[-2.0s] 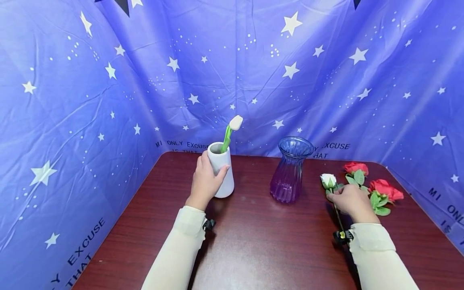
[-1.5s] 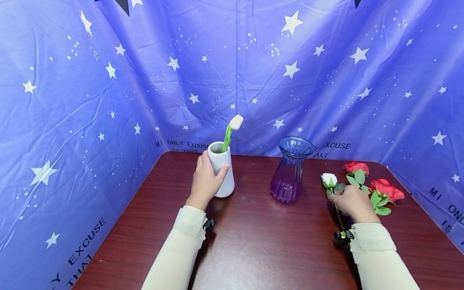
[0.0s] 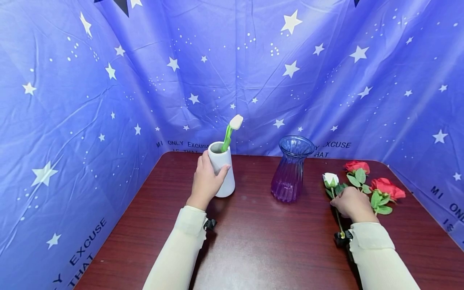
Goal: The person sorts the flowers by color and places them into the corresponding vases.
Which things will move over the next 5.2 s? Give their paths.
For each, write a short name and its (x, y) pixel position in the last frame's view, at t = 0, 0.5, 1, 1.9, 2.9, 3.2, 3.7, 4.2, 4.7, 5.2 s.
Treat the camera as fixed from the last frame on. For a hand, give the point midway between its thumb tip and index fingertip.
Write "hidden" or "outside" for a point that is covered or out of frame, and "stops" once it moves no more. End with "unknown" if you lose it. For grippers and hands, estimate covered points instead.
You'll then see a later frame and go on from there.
white rose: (334, 192) (334, 190) (336, 185) (340, 170) (341, 163) (341, 161) (335, 159) (334, 156) (330, 152) (322, 150)
right hand: (344, 206) (345, 205) (345, 200) (347, 181) (348, 175) (347, 173) (343, 172) (341, 169) (337, 164) (329, 162)

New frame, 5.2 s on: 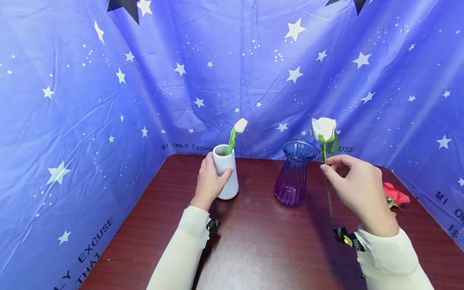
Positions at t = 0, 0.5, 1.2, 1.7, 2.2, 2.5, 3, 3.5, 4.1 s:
white rose: (325, 153) (320, 150) (317, 147) (314, 143) (307, 140) (298, 137) (290, 134) (284, 132) (278, 126)
right hand: (331, 165) (325, 163) (322, 160) (319, 156) (312, 152) (303, 150) (294, 145) (287, 143) (280, 136)

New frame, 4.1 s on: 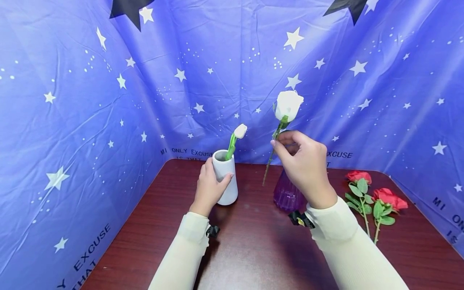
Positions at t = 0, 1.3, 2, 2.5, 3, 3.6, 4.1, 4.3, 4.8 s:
white rose: (278, 131) (268, 125) (264, 123) (261, 122) (254, 125) (246, 130) (242, 135) (240, 138) (237, 144)
right hand: (280, 141) (269, 133) (264, 130) (261, 129) (254, 132) (249, 136) (245, 140) (243, 143) (240, 150)

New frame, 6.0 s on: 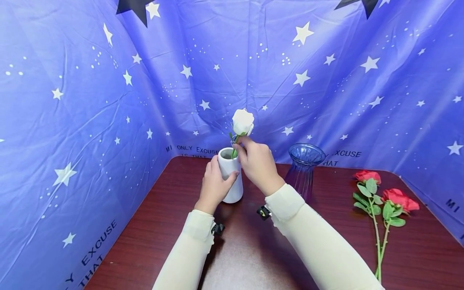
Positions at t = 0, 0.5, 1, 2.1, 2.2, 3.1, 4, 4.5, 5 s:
white rose: (237, 140) (237, 141) (233, 147) stops
right hand: (241, 146) (238, 145) (238, 150) (238, 158) (238, 158) (248, 164) (261, 182) (275, 196) (294, 204)

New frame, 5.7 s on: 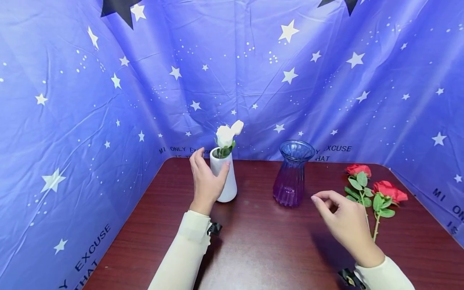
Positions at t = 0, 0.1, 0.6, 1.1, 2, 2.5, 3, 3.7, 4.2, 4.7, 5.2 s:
blue and purple glass vase: (291, 174) (291, 174) (291, 174) (291, 174) (291, 174) (291, 174) (295, 176) (289, 183) stops
left hand: (221, 155) (222, 155) (225, 158) (261, 155) (295, 151) (303, 147) (304, 149) (300, 156) (301, 156) (286, 152) (287, 153)
right hand: (321, 199) (326, 199) (351, 198) (364, 199) (375, 207) (376, 212) (379, 215) (380, 215) (379, 214) (381, 220) (378, 219)

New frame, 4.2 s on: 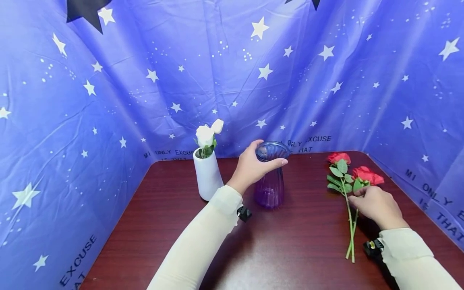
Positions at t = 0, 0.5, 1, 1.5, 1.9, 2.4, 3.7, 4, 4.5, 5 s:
long-stemmed red rose: (344, 189) (344, 189) (344, 189) (344, 188) (343, 186) (341, 175) (339, 154) (340, 149) (342, 142) (343, 132)
left hand: (279, 149) (266, 147) stops
right hand: (357, 199) (360, 204) (357, 204) (357, 201) (358, 200) (354, 187) (352, 163) (352, 158) (355, 151) (356, 142)

